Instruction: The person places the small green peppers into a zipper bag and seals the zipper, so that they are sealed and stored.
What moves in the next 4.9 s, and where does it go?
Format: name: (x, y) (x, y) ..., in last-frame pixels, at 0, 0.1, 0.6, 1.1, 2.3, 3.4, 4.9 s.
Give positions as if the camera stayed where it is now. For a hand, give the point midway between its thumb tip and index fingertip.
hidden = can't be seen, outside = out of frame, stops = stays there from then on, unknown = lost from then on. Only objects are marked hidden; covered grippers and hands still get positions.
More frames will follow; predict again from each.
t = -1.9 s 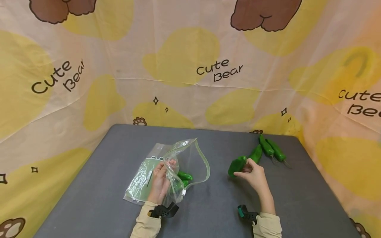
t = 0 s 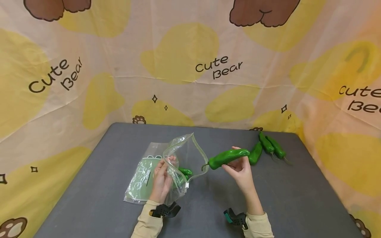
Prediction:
small green pepper: (228, 157) (224, 158) (219, 161) (213, 165) (204, 171) (197, 169) (180, 175)
right hand: (226, 157) (223, 159) (220, 163) (217, 164) (211, 169) stops

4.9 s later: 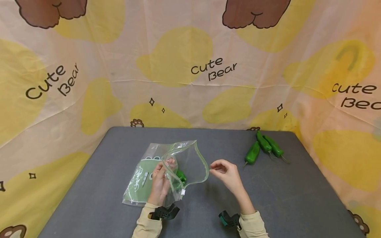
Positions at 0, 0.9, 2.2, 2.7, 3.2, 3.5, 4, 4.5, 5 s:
small green pepper: (252, 153) (252, 153) (252, 153) (252, 153) (253, 153) (253, 155) (255, 155) (254, 155) (247, 159)
right hand: (209, 169) (234, 158) (254, 148) (254, 150) (254, 154) (254, 153) (256, 157) (253, 158) (248, 164)

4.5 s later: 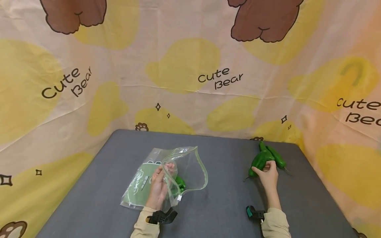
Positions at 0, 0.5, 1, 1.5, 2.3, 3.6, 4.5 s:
small green pepper: (259, 163) (253, 167) (250, 168) (248, 169) (235, 170) (235, 168) (210, 169)
right hand: (257, 167) (252, 172) (249, 173) (248, 174) (235, 174) (236, 168) (211, 168)

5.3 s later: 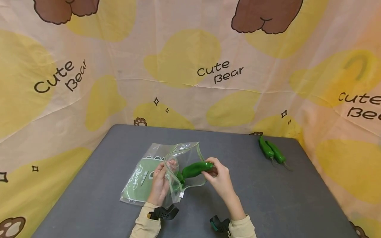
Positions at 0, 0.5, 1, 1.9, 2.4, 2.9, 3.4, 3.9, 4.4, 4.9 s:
small green pepper: (197, 169) (192, 171) (189, 174) (185, 174) (186, 177) (189, 182) stops
right hand: (201, 168) (198, 170) (197, 172) (195, 177) (195, 176) (200, 171) (214, 165) (233, 160) (246, 161) (253, 155)

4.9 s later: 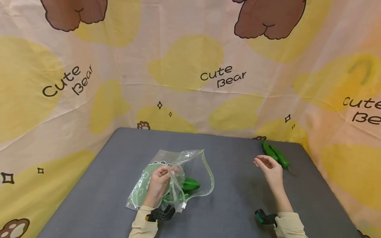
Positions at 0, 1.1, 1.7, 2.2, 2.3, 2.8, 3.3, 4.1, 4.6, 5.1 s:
small green pepper: (269, 151) (269, 151) (269, 151) (265, 152) (264, 151) (262, 148) (262, 152) (269, 154) (274, 159) (273, 163)
left hand: (170, 172) (175, 175) (174, 178) stops
right hand: (256, 160) (264, 151) (269, 150) (267, 157) (266, 157) (263, 156) (263, 158) (267, 163) (269, 167) (270, 170)

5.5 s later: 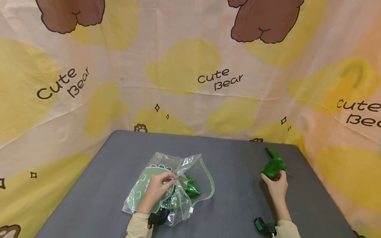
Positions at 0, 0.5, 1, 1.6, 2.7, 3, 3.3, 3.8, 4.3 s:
small green pepper: (273, 168) (263, 174) (263, 178) (252, 178) (251, 177) (250, 174) (249, 169) (245, 166) (241, 169)
right hand: (267, 174) (257, 177) (255, 180) (246, 183) (242, 180) (240, 177) (239, 172) (236, 169) (230, 173)

